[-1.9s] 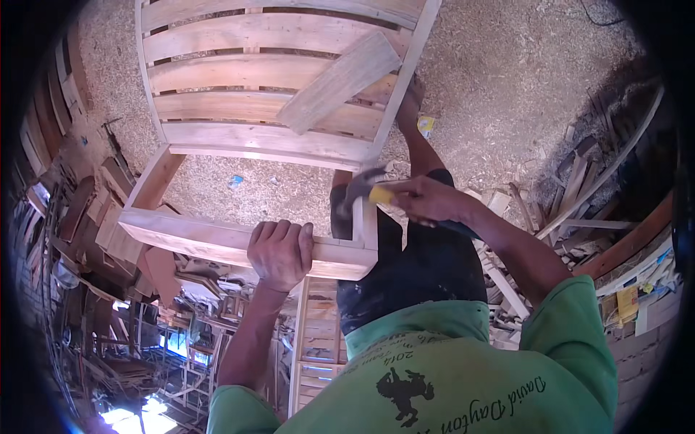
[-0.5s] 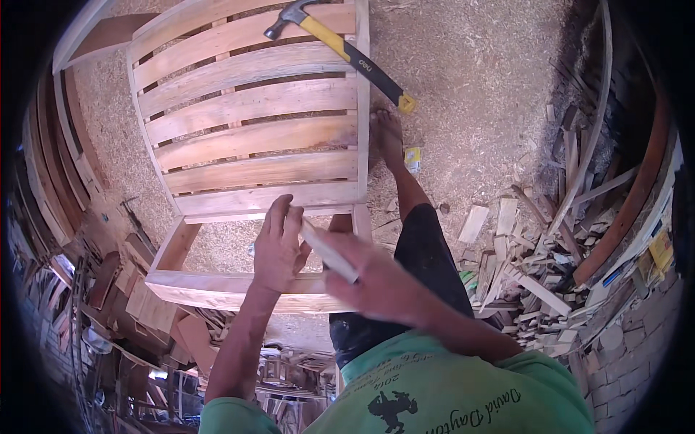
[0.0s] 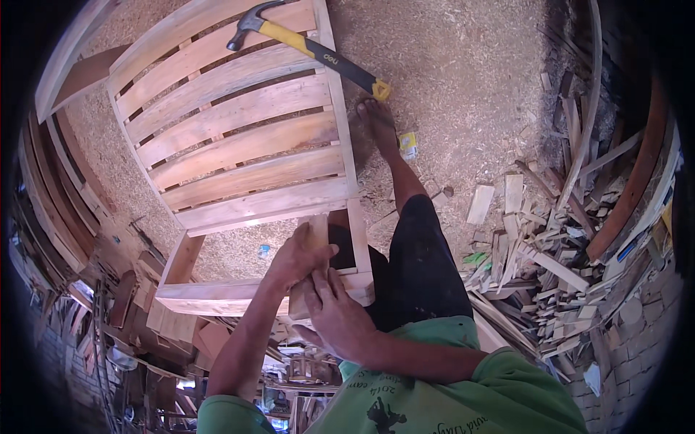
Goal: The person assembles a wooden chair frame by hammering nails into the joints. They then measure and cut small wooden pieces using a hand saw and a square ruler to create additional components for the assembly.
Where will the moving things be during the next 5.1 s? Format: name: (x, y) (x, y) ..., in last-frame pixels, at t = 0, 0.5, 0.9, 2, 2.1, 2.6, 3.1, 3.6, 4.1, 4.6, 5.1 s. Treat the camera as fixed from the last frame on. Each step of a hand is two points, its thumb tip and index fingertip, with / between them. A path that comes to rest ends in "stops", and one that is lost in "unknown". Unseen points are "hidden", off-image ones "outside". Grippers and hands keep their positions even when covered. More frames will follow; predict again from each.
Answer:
short flat wooden slat: (309, 266) (312, 253) (314, 252) (314, 246) (314, 246) (313, 236) (293, 238) (282, 238) (328, 250) stops
yellow pencil: hidden hidden hidden hidden hidden hidden hidden (401, 339) (284, 190) (281, 179) (284, 183)
left hand: (332, 247)/(309, 227) (337, 239)/(306, 214) (337, 237)/(308, 214) (313, 294)/(302, 268) (314, 293)/(303, 266) (307, 273)/(300, 247) (292, 266)/(286, 243) (275, 250)/(278, 240) (300, 283)/(293, 244) (303, 288)/(289, 244) (296, 285)/(285, 242)
right hand: (297, 326)/(311, 280) (320, 302)/(321, 270) (321, 299)/(324, 267) (322, 295)/(324, 267) (322, 293)/(324, 266) outside outside (403, 336)/(396, 333) (290, 192)/(281, 181) (293, 181)/(277, 163) (292, 182)/(281, 169)

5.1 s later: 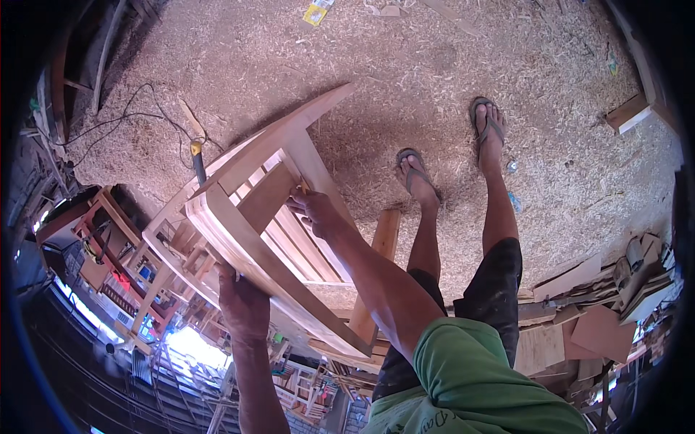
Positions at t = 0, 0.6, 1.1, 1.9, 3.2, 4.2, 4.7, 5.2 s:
claw hammer with yellow and black handle: (200, 170) (200, 170) (200, 170) (200, 170) (200, 170) (200, 170) (211, 181) (142, 140)
short flat wooden slat: (264, 200) (263, 202) (263, 204) (257, 217) (232, 259) (243, 226) stops
yellow pencil: (302, 190) (316, 204) (309, 206) (258, 245) hidden hidden hidden hidden
left hand: (215, 267)/(234, 243) (215, 268)/(232, 245) (215, 270)/(234, 249) (214, 286)/(235, 267) (227, 271)/(247, 249) (245, 259)/(256, 242) (249, 261)/(256, 240) (241, 261)/(264, 242)
right hand: (288, 187)/(285, 194) (316, 200)/(309, 208) (315, 217)/(303, 207) (271, 248)/(258, 239) outside/(449, 10) unknown

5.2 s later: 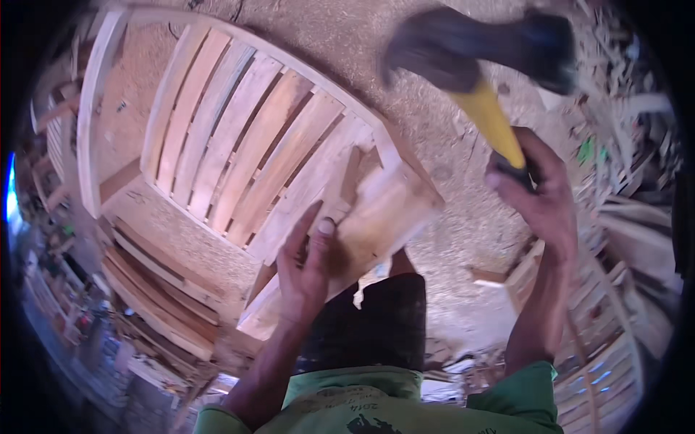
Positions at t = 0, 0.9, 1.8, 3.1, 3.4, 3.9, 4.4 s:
claw hammer with yellow and black handle: (508, 146) (346, 227) (326, 229) (319, 260) (308, 282) (347, 230) (343, 227)
short flat wooden slat: (343, 187) (303, 162) (279, 176) (316, 168) (324, 168) (338, 172) (356, 176)
left hand: (323, 223)/(319, 208) (285, 230)/(267, 201) (275, 232)/(257, 205) (300, 230)/(279, 200) (291, 211)/(282, 196) (302, 212)/(283, 182) (311, 212)/(303, 185)
right hand: (483, 165)/(491, 134) (372, 226)/(360, 209) (358, 213)/(335, 192) (341, 241)/(326, 221) (321, 267)/(306, 245) (344, 231)/(341, 211) (340, 227)/(337, 203)

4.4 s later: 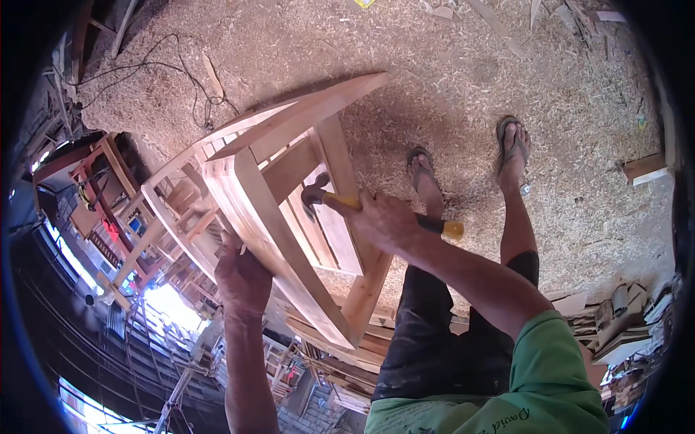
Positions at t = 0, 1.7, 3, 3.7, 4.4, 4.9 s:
claw hammer with yellow and black handle: (375, 212) (322, 227) stops
short flat wooden slat: (289, 171) (274, 183) (266, 193) (267, 191) (246, 216) (255, 209)
yellow pencil: hidden hidden (255, 217) (257, 219) (583, 235) hidden
left hand: (226, 234)/(244, 213) (221, 247)/(241, 228) (207, 267)/(232, 249) (212, 259)/(232, 242) (261, 232)/(271, 222) (264, 221)/(276, 210)
right hand: (360, 215)/(327, 197) (592, 240)/(584, 224) (287, 244)/(262, 209) (294, 243)/(270, 218) (588, 241)/(583, 221) unknown

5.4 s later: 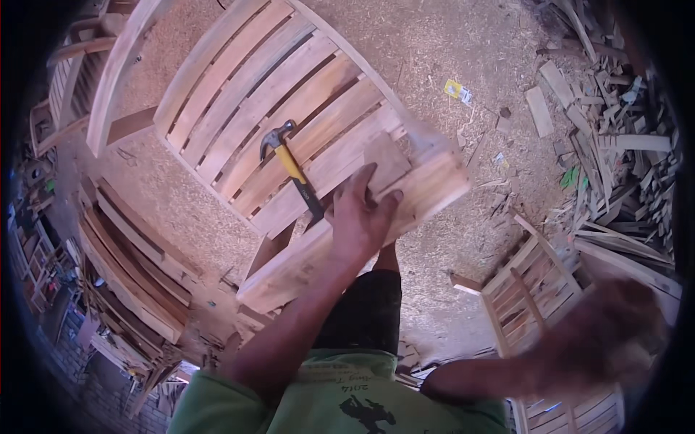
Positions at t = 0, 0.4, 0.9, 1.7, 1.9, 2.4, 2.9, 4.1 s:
claw hammer with yellow and black handle: (300, 180) (300, 180) (301, 185) (358, 205) (349, 203) (344, 216) (379, 224) hidden
short flat wooden slat: (386, 163) (368, 151) (399, 153) (349, 142) (326, 135) (316, 130) (365, 148) (669, 226)
left hand: (397, 196)/(371, 169) (390, 204)/(364, 173) (388, 198)/(361, 171) (356, 184)/(324, 160) (367, 196)/(314, 162) (363, 197)/(314, 163) (358, 181)/(328, 161) (595, 164)/(565, 140)

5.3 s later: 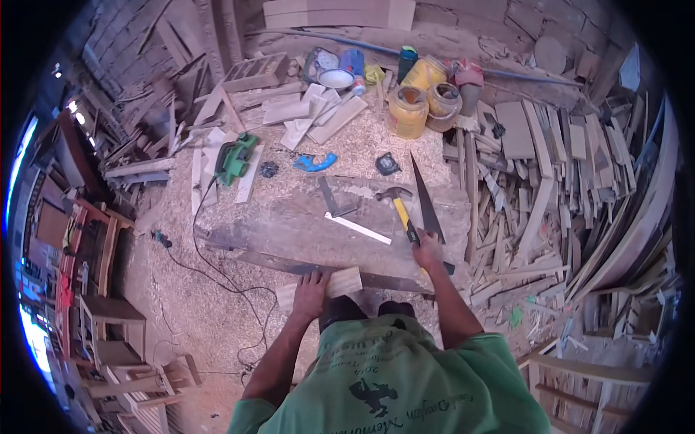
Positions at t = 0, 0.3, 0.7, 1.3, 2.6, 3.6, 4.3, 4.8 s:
short flat wooden slat: (319, 290) (300, 237) (297, 225) (297, 225) (297, 225) (297, 225) (301, 225) (311, 223)
metal try square: (330, 202) (330, 202) (330, 202) (330, 202) (330, 202) (330, 202) (323, 190) (311, 179)
left hand: (325, 299)/(328, 272) (303, 249)/(315, 226) (292, 266)/(293, 258) (326, 302)/(324, 300) (273, 342)/(273, 338) (270, 293)/(271, 291) (334, 218)/(353, 218) (299, 166)/(305, 159)
right hand: (415, 240)/(419, 227) (417, 333)/(421, 335) (351, 393)/(352, 393) (399, 389)/(399, 389) (410, 407)/(411, 404) (361, 336)/(360, 335) (331, 259)/(339, 235) (339, 245)/(344, 218)

